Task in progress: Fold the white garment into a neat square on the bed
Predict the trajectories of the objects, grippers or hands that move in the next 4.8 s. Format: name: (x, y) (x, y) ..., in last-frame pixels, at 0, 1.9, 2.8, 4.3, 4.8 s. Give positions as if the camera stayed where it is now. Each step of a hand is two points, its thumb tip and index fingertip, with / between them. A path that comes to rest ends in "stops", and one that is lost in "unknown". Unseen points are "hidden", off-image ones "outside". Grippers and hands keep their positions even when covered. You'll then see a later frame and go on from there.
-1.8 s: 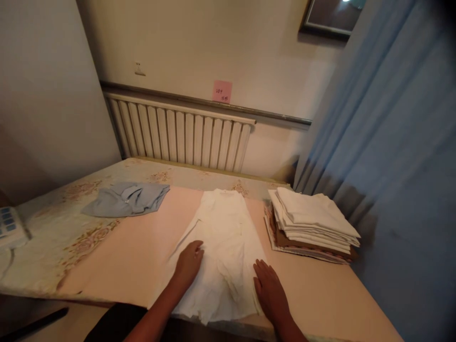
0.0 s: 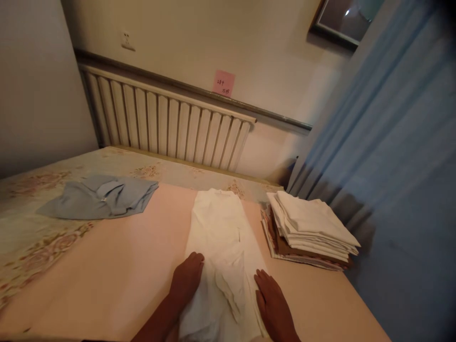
left hand: (201, 260)/(203, 263) (195, 254)/(199, 258) (207, 277)/(213, 276) (202, 259)/(208, 252) (193, 252)/(195, 252)

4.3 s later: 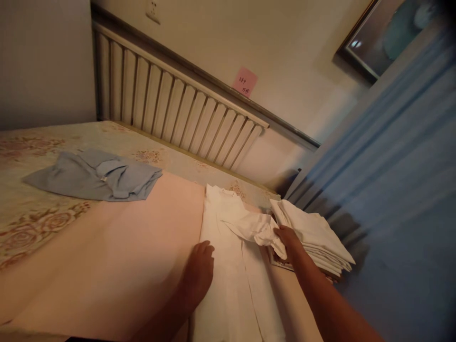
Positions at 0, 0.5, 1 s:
left hand: (209, 258)/(215, 251) (199, 249)/(200, 250) (198, 277)/(203, 269)

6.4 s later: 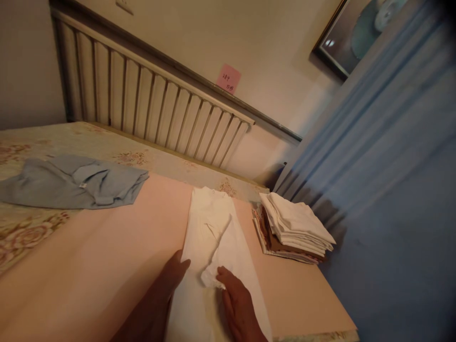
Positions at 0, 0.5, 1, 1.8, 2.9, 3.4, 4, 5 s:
white long-sleeved garment: (214, 260) (215, 261) (213, 259) (212, 255) (222, 267) (224, 268) (226, 270) (231, 284)
right hand: (225, 289)/(218, 276) (226, 306)/(217, 292) (221, 242)/(222, 230) (209, 236)/(214, 225) (245, 316)/(240, 293) (278, 318)/(270, 303) (272, 295)/(261, 285) (275, 326)/(264, 322)

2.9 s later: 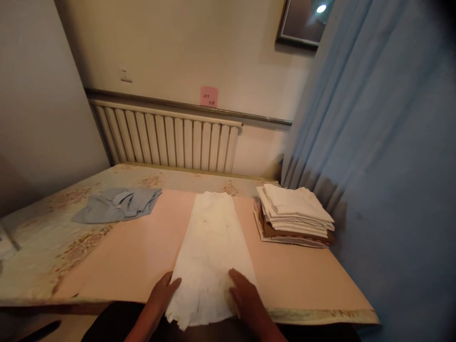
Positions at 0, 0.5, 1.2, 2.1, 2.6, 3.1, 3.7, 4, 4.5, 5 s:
white long-sleeved garment: (213, 253) (214, 253) (214, 254) (213, 262) (213, 243) (215, 252) stops
left hand: (180, 278)/(181, 275) (168, 284)/(169, 279) (170, 288)/(182, 269) (173, 304)/(188, 288) (181, 259)/(180, 265) (174, 274)/(176, 274) (215, 272)/(220, 257) (210, 273)/(211, 255) (193, 295)/(201, 273) (179, 288)/(188, 271)
right hand: (233, 289)/(230, 273) (264, 292)/(256, 280) (257, 272)/(249, 266) (250, 292)/(243, 291) (245, 255)/(244, 261) (255, 266)/(253, 273) (223, 278)/(219, 262) (236, 281)/(232, 260) (251, 291)/(240, 273) (254, 281)/(246, 274)

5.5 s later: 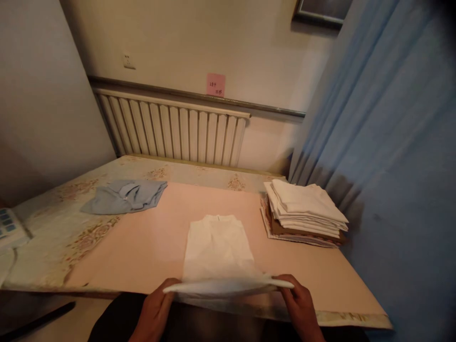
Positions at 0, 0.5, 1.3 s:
white long-sleeved garment: (221, 264) (216, 240) hidden
left hand: (174, 287)/(181, 284) (187, 218)/(189, 225) unknown

